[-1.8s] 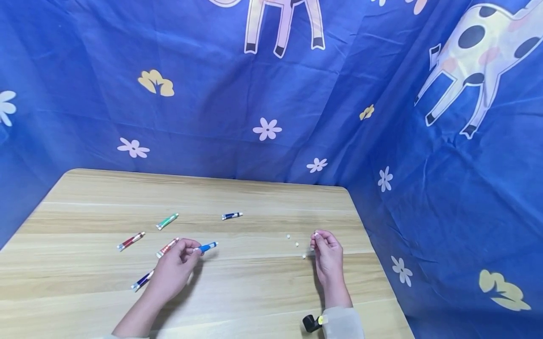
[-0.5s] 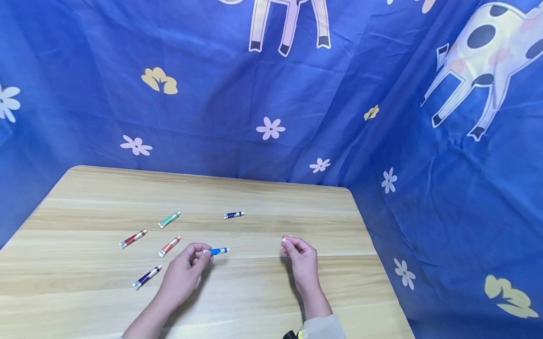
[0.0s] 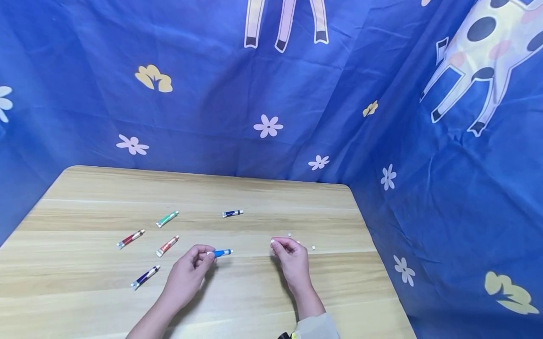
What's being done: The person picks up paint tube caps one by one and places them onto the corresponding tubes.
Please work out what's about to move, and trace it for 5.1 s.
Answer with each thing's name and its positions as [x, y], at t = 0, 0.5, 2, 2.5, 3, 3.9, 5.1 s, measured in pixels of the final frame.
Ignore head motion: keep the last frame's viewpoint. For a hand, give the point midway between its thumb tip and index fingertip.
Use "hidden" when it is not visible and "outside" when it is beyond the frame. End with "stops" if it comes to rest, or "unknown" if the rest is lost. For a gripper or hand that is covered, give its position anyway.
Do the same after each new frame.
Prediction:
light blue paint tube: [221, 253] [220, 251] [228, 256] [229, 257] stops
small white cap: [272, 242] [262, 244] [241, 254] [242, 255] [243, 257] stops
left hand: [200, 255] [200, 253] [207, 257] stops
right hand: [257, 243] [246, 245] [225, 256] [226, 257] [227, 259] stops

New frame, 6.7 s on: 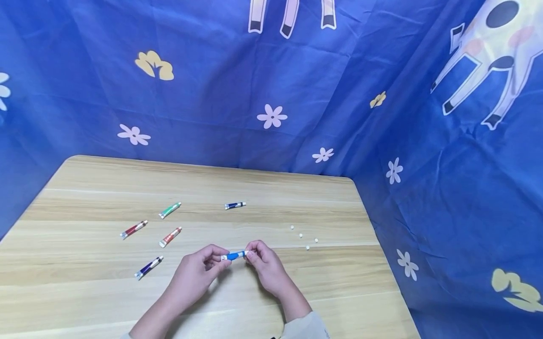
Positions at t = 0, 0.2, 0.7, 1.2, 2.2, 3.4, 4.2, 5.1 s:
light blue paint tube: [233, 256] [233, 257] [232, 257] [234, 259] [232, 249] [232, 230] [234, 217] [236, 213]
small white cap: [247, 252] [247, 253] [245, 255] [246, 257] [243, 248] [242, 229] [243, 216] [245, 212]
left hand: [215, 260] [216, 263] [216, 258] [215, 262] [213, 252] [213, 232] [214, 217] [217, 214]
right hand: [230, 255] [230, 255] [231, 256] [231, 259] [276, 242] [310, 234] [304, 235] [302, 237]

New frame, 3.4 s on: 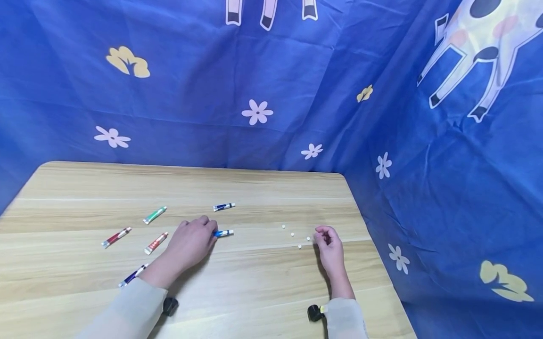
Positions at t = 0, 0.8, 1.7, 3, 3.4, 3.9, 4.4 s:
light blue paint tube: [221, 234] [222, 219] stops
small white cap: [232, 232] [232, 217] [234, 213] stops
left hand: [201, 236] [201, 220] [204, 217] [192, 232] [162, 240] [128, 255] [125, 275]

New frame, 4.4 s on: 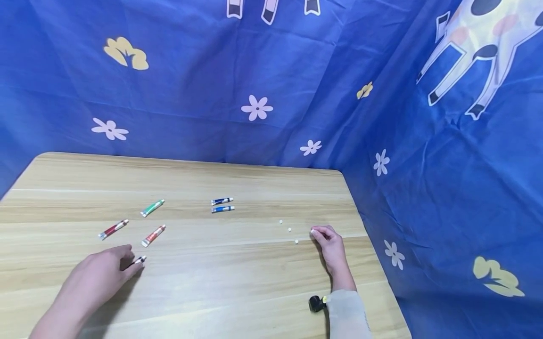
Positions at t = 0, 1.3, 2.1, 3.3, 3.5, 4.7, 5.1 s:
purple paint tube: [137, 263] [129, 259] [130, 257] [132, 244] [136, 243] [149, 241] [156, 243]
small white cap: [311, 231] [317, 228] [321, 225] [313, 226] [311, 226] [301, 225] [298, 225]
left hand: [121, 266] [122, 257] [121, 253] [111, 242] [115, 242] [126, 239] [133, 242]
right hand: [299, 230] [302, 228] [306, 225] [297, 226] [294, 227] [286, 226] [282, 227]

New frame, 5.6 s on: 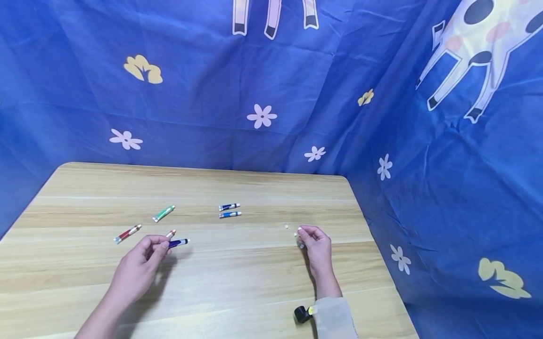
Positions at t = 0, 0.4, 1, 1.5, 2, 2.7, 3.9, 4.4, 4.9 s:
purple paint tube: [175, 244] [178, 245] [183, 245] [186, 245] [189, 245] [198, 240] [213, 242] [215, 244] [219, 245]
small white cap: [300, 229] [296, 230] [290, 230] [285, 231] [280, 233] [270, 237] [263, 239] [259, 241] [254, 244]
left hand: [152, 244] [156, 244] [160, 246] [164, 246] [169, 245] [177, 241] [192, 245] [194, 245] [197, 247]
right hand: [284, 230] [281, 231] [275, 233] [270, 234] [265, 236] [255, 238] [248, 241] [243, 242] [239, 245]

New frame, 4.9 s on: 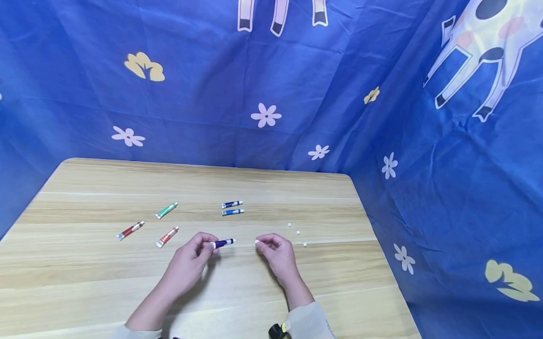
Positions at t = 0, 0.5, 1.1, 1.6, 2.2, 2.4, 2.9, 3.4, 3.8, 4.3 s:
purple paint tube: [221, 243] [223, 244] [226, 246] stops
small white cap: [257, 242] [253, 242] [248, 242] [244, 244] stops
left hand: [200, 246] [201, 247] [204, 247] [207, 249] stops
right hand: [241, 243] [238, 244] [233, 244] [229, 247] stops

